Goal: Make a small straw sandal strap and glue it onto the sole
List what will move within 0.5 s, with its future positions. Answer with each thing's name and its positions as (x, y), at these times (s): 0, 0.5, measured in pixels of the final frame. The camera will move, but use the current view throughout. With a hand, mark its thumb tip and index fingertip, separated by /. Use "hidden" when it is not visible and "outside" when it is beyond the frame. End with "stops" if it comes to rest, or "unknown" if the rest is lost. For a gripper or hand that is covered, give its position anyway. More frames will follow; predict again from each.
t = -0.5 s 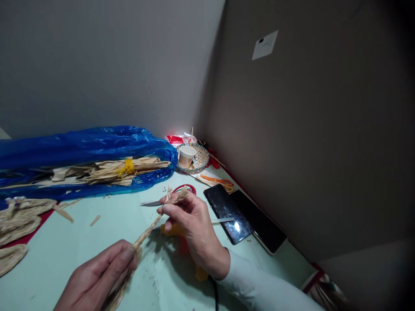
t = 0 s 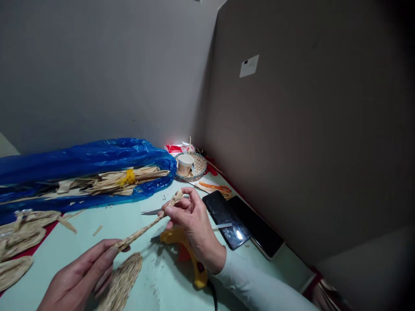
braided straw strap: (144, 230) (116, 231)
right hand: (162, 207)/(175, 196) (151, 221)/(165, 217)

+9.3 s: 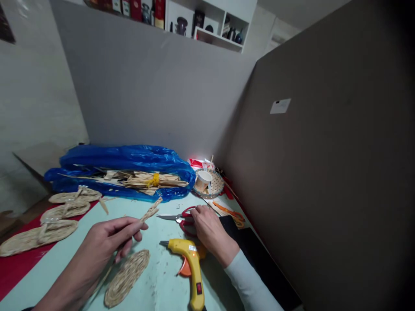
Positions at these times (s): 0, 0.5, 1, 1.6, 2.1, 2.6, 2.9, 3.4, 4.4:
braided straw strap: (132, 232) (121, 224) (120, 225) (137, 227) (139, 232) (141, 237) (143, 239) (143, 243) (139, 237)
red-handled scissors: (181, 219) (188, 208) (180, 233) (170, 248) (160, 251) (160, 254) (161, 257) (184, 239) (166, 252)
left hand: (150, 221)/(146, 226) (135, 212)/(131, 230) (133, 217)/(132, 225) (138, 225)/(140, 229) unknown
right hand: (186, 223)/(189, 217) (203, 223)/(192, 207) (168, 253)/(173, 215) (157, 285)/(163, 251) (140, 292)/(157, 260) (135, 290)/(155, 268) (147, 279)/(157, 270) (173, 248)/(179, 245) (145, 285)/(162, 258)

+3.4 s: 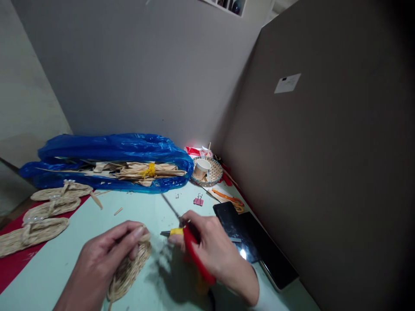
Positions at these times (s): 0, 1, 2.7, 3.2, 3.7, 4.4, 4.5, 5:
braided straw strap: (143, 238) (138, 233) (122, 289) outside outside outside outside outside
red-handled scissors: (186, 231) (167, 247) (168, 252) (135, 265) (98, 261) (90, 263) (88, 267) (143, 223)
left hand: (149, 230)/(147, 235) (143, 233)/(143, 233) (157, 234)/(153, 244) (119, 247)/(117, 256) (85, 251)/(85, 258) (78, 256)/(83, 254) (80, 257)/(87, 252) (77, 252)/(83, 246)
right hand: (176, 240)/(182, 237) (149, 282)/(165, 252) (170, 263)/(164, 265) (140, 273)/(142, 279) (101, 273)/(112, 270) (78, 307)/(108, 273) outside/(106, 273) (144, 234)/(149, 231)

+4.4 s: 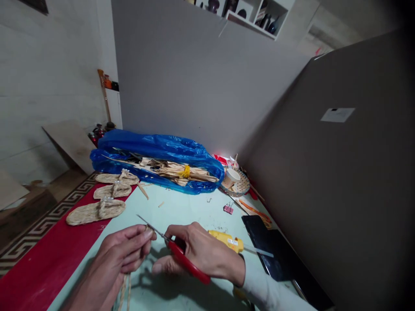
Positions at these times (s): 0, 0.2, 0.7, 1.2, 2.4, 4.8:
braided straw strap: (126, 283) (125, 286) (127, 286) (127, 222) hidden (180, 240)
red-handled scissors: (170, 244) (170, 248) (197, 220) (223, 213) (227, 214) (227, 214)
left hand: (159, 237)/(153, 237) (161, 238)/(156, 236) (158, 234)/(149, 230) (147, 210)/(151, 214) unknown
right hand: (156, 279)/(174, 256) (155, 282)/(173, 256) (192, 230)/(196, 229) (224, 219)/(224, 212) (193, 233)/(191, 229) unknown

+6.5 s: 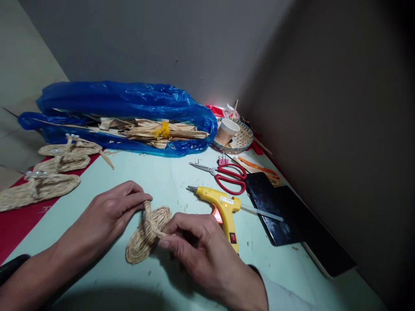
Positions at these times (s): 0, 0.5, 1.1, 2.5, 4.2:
braided straw strap: (150, 222) (152, 218) (153, 212) (154, 219) (137, 215)
left hand: (144, 203)/(153, 205) (151, 207)/(150, 219) (151, 208)/(150, 218) (144, 211)/(148, 224) (110, 174)/(128, 174)
right hand: (159, 237)/(168, 256) (163, 231)/(161, 245) (162, 224)/(153, 224) (163, 236)/(158, 238) unknown

